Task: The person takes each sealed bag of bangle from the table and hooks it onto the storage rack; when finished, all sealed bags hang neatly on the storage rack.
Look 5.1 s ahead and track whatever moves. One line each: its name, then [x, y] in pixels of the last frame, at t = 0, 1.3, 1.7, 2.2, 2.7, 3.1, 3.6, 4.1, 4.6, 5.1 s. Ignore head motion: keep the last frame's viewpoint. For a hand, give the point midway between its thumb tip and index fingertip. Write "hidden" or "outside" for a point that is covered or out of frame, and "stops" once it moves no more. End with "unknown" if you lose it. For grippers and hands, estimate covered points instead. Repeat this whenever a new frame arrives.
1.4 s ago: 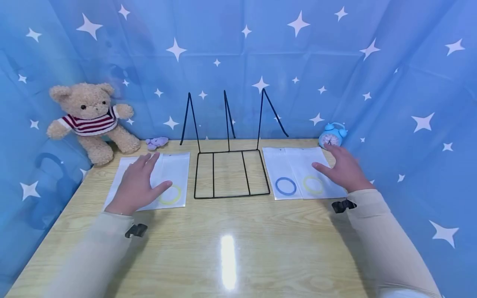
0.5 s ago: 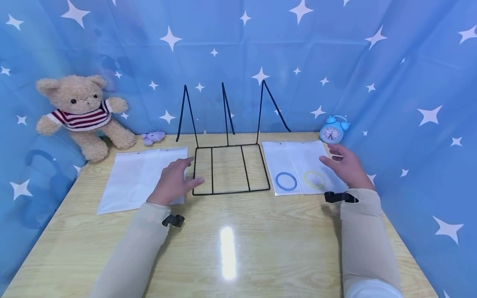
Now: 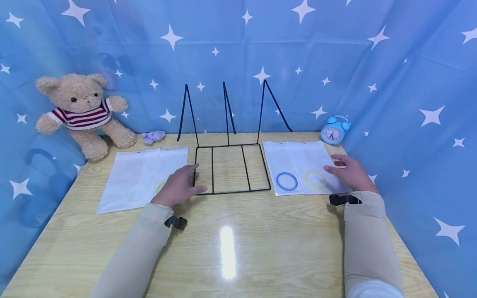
sealed bag with yellow bangle: [312, 167] [311, 168] [313, 166] [309, 155] [306, 148] [307, 149] [309, 155] [304, 152] [301, 150] [297, 146]
right hand: [334, 160] [340, 173] [338, 170] [338, 158] [335, 152] [334, 153] [336, 157] [332, 154] [328, 151] [323, 148]

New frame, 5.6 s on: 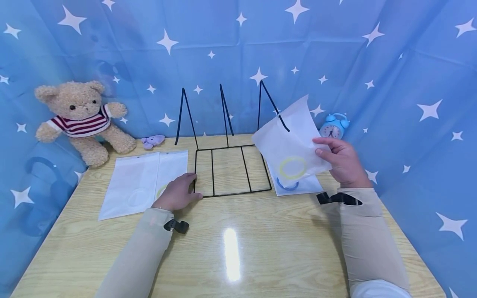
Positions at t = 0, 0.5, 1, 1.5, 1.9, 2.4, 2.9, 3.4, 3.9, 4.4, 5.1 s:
sealed bag with yellow bangle: [291, 142] [286, 135] [281, 131] [278, 130] [276, 126] [273, 121] [273, 118] [271, 119] [265, 115] stops
right hand: [320, 145] [317, 144] [313, 145] [309, 145] [308, 145] [305, 147] [301, 146] [301, 148] [305, 148] [311, 165] [313, 175]

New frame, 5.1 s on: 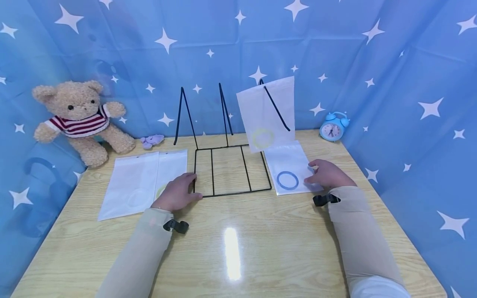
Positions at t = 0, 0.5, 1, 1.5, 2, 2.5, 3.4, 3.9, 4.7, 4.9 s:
sealed bag with blue bangle: [288, 167] [288, 167] [287, 167] [285, 163] [284, 161] [284, 159] [308, 135] [318, 130] [280, 143] hidden
right hand: [313, 174] [312, 173] [310, 173] [311, 171] [315, 168] [315, 165] [340, 148] [351, 147] [330, 157] [322, 160]

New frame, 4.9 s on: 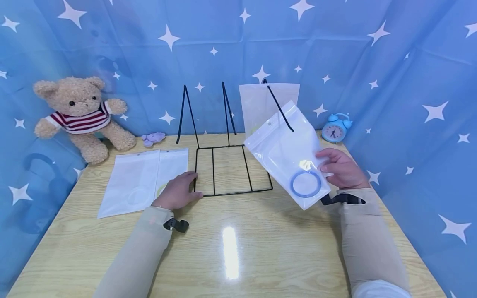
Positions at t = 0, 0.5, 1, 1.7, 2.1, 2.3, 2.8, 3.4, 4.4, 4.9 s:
sealed bag with blue bangle: [289, 155] [270, 166] [267, 160] [262, 158] [254, 151] [250, 150] [246, 147] [244, 146] [238, 119] [227, 118]
right hand: [325, 162] [310, 174] [308, 173] [297, 170] [289, 168] [287, 167] [284, 170] [282, 168] [272, 162] [275, 166]

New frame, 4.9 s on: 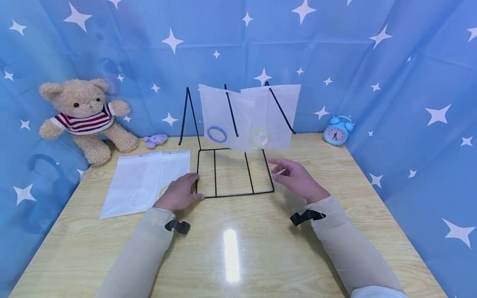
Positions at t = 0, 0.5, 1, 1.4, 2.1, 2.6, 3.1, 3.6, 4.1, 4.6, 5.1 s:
sealed bag with white bangle: [133, 184] [133, 184] [133, 184] [133, 184] [133, 184] [134, 182] [141, 177] [148, 164] [157, 158] [157, 167] [162, 168]
left hand: [207, 185] [207, 184] [165, 166] [133, 173] [124, 186] [125, 186] [128, 179] [134, 166] [135, 163] [137, 165] [139, 166]
right hand: [277, 168] [276, 181] stops

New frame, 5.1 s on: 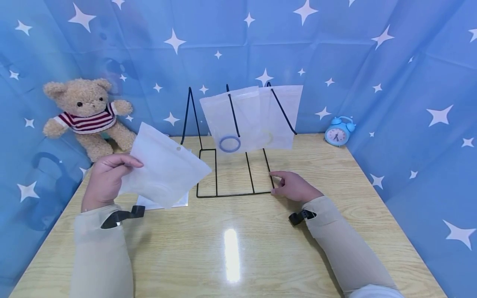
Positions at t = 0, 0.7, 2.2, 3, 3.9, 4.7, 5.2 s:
sealed bag with white bangle: [164, 166] [170, 159] [182, 136] [191, 123] stops
left hand: [141, 164] [147, 162] [172, 151] [171, 151] [158, 168] [161, 177] [162, 179]

